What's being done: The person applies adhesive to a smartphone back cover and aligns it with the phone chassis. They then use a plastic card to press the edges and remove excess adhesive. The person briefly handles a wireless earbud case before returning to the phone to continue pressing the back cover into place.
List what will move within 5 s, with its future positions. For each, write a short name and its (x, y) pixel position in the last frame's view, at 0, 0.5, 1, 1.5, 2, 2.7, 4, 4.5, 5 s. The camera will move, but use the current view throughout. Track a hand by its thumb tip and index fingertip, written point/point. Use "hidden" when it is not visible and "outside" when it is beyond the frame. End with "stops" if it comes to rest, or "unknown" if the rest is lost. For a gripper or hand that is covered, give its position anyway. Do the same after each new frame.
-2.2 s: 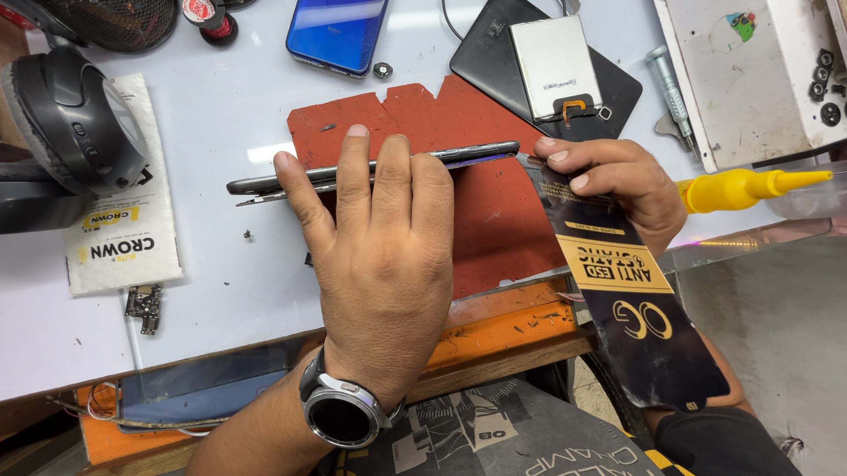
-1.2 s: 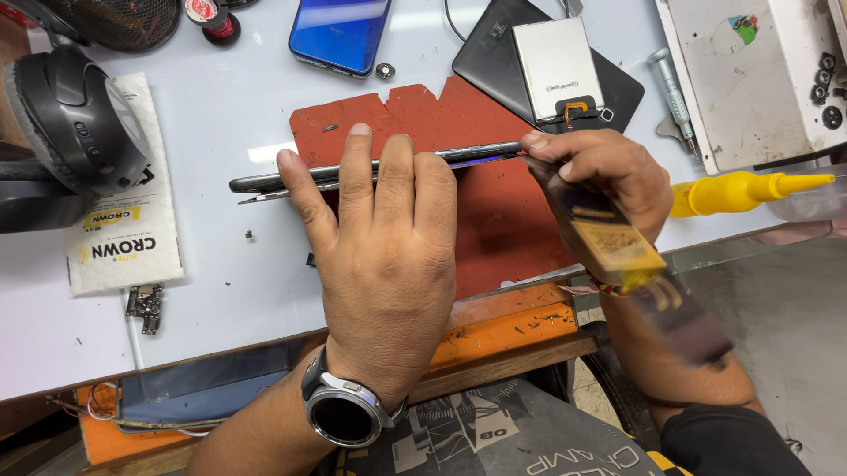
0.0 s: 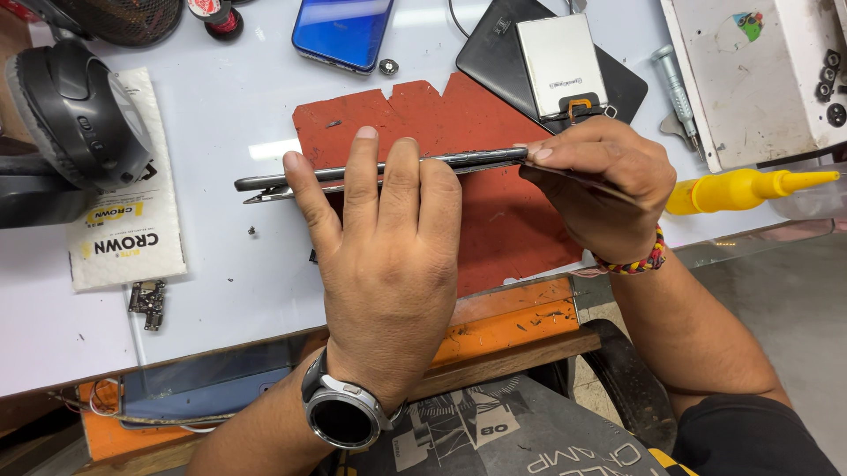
dark gray smartphone: (381, 172) (382, 166) (380, 164) (381, 164) (385, 159) (385, 150) (404, 133) (395, 128) (514, 241)
black and gold plastic card: (589, 182) (702, 188) (667, 237) (595, 169) (678, 188) (672, 162) (535, 49) stops
left hand: (420, 195)/(431, 174) (421, 193)/(431, 167) (419, 192)/(429, 166) (429, 192)/(432, 168) (428, 184)/(435, 168) (426, 178)/(436, 151) (461, 162)/(451, 125) (343, 196)/(270, 146) (506, 273)/(543, 210)
right hand: (528, 167)/(543, 157) (534, 161)/(552, 151) (525, 162)/(544, 148) (521, 162)/(541, 150) (524, 159)/(546, 145) (519, 160)/(532, 147) (510, 184)/(514, 147) (487, 169)/(482, 134) (529, 196)/(533, 147)

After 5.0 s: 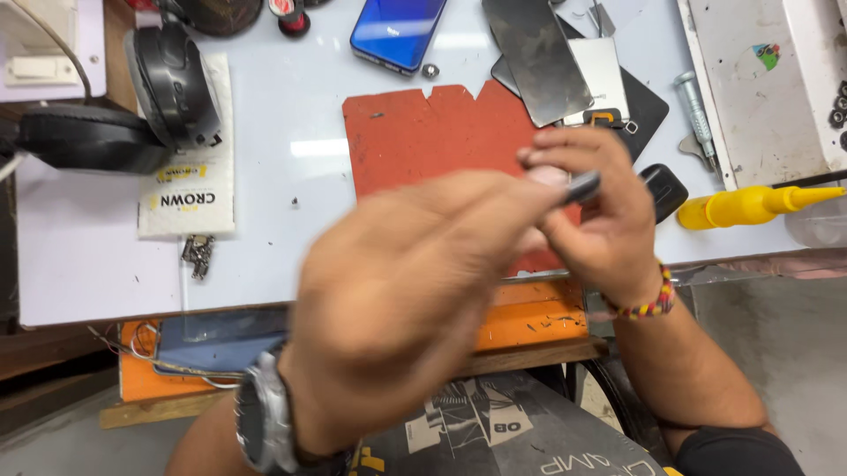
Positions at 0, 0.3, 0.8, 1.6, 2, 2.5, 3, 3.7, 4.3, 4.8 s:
dark gray smartphone: (510, 231) (534, 235) (553, 224) (557, 194) (532, 220) (484, 215) (477, 167) (493, 181) (481, 170) (470, 169)
black and gold plastic card: (536, 56) (536, 56) (536, 56) (536, 56) (536, 56) (536, 56) (536, 56) (536, 56) (638, 65) (766, 121)
left hand: (494, 247)/(526, 179) (596, 290)/(536, 187) (581, 270)/(515, 268) (562, 241)/(515, 260) (543, 296)/(509, 241) (446, 270)/(473, 217) (480, 166)/(477, 137) (492, 172)/(469, 192) (481, 131)/(458, 159) (462, 129)/(448, 152)
right hand: (533, 202)/(541, 155) (557, 251)/(636, 207) (524, 261)/(604, 226) (513, 279)/(583, 213) (547, 276)/(622, 194) (590, 208)/(600, 191) (565, 199)/(565, 172) (554, 116)/(608, 58) (586, 82)/(595, 76) (592, 167)/(603, 157)

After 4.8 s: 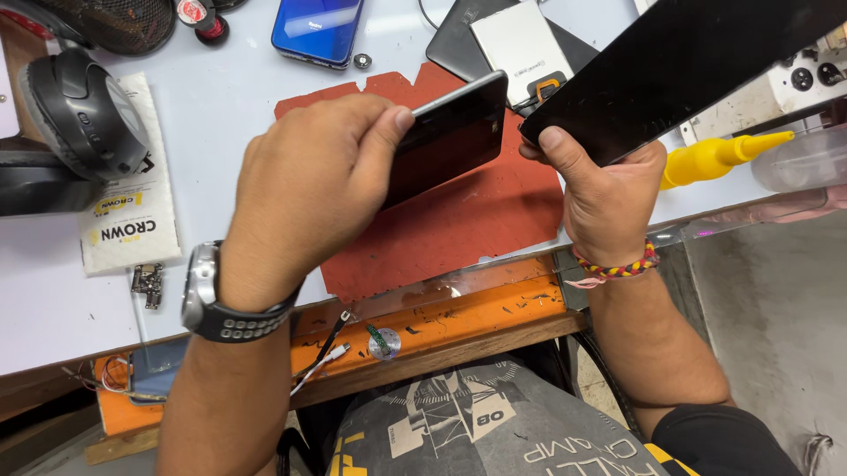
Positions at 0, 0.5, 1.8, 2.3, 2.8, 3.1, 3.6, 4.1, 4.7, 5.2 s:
dark gray smartphone: (417, 152) (402, 193) (429, 199) (450, 215) (460, 223) (445, 226) (454, 240) (451, 234) (423, 209) (428, 205)
black and gold plastic card: (682, 63) (675, 104) (698, 118) (654, 211) (511, 332) (545, 376) (610, 376) (673, 293) (578, 142) (599, 111)
black earbud case: (616, 148) (616, 148) (616, 148) (616, 148) (616, 148) (616, 148) (616, 148) (615, 161) (694, 214) (745, 186)
left hand: (399, 112)/(394, 137) (375, 145)/(376, 160) (463, 183)/(421, 163) (504, 209)/(464, 172) (512, 220)/(476, 179) (463, 238)/(429, 198) (467, 229)/(432, 251) (455, 225)/(413, 248) (409, 205)/(381, 222) (421, 199)/(389, 220)
right hand: (547, 133)/(556, 121) (526, 149)/(537, 130) (522, 153)/(542, 164) (561, 184)/(576, 165) (566, 224)/(561, 196) (576, 231)/(572, 205) (589, 251)/(597, 216) (584, 163)/(605, 106) (667, 224)/(700, 204) (718, 184)/(753, 162)

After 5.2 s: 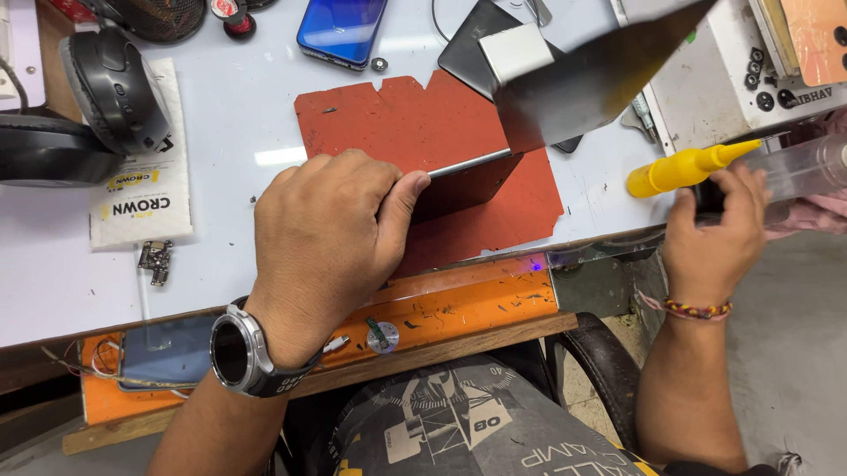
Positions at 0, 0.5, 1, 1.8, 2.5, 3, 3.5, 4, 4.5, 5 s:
dark gray smartphone: (430, 189) (439, 202) (440, 200) (478, 213) (492, 217) stops
black and gold plastic card: (596, 79) (660, 198) (672, 227) (604, 310) (620, 330) (535, 339) (531, 336) (570, 348) (556, 345) (542, 342)
left hand: (425, 182)/(392, 202) (435, 203)/(402, 224) (435, 200)/(406, 223) (503, 191)/(477, 217) (517, 206)/(487, 229) (520, 207)/(490, 234) stops
right hand: (687, 195)/(717, 175) (570, 183)/(625, 101) (555, 181)/(577, 168) (547, 218)/(563, 187) (574, 265)/(565, 227) (545, 250)/(554, 235) (544, 245)/(557, 238) (553, 256)/(564, 236) (552, 261)/(561, 241) (539, 253)/(554, 239)

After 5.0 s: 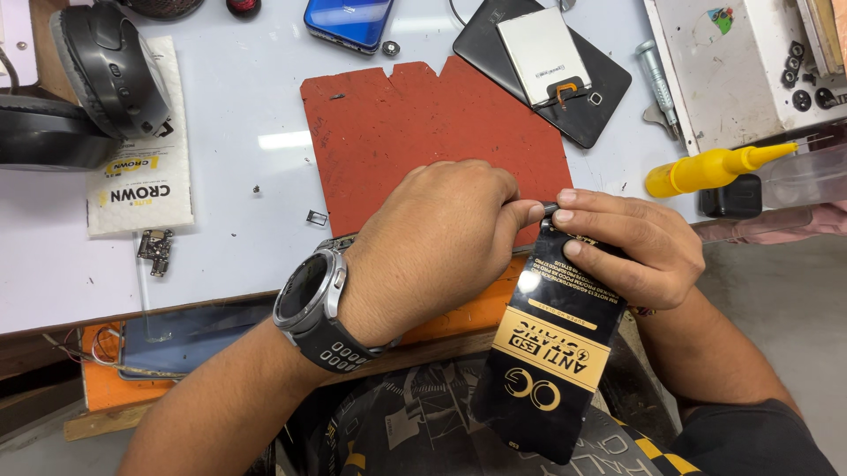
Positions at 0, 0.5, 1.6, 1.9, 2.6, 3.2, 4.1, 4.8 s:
dark gray smartphone: (510, 216) (515, 214) (516, 216) (515, 216) (520, 211) (523, 206) (426, 223) (433, 201)
black and gold plastic card: (551, 344) (561, 345) (606, 349) (589, 349) (520, 332) (526, 340) (488, 332) (374, 379)
left hand: (539, 207)/(502, 236) (539, 207)/(501, 236) (526, 205)/(504, 229) (525, 206)/(503, 228) (532, 201)/(505, 228) (532, 169)/(509, 187) (349, 163)/(399, 219) (295, 173)/(379, 242)
right hand: (551, 252)/(568, 239) (559, 253)/(575, 236) (564, 263)/(584, 238) (564, 265)/(582, 240) (543, 242)/(556, 233) (536, 248)/(541, 225) (485, 241)/(492, 216) (379, 263)/(383, 250)

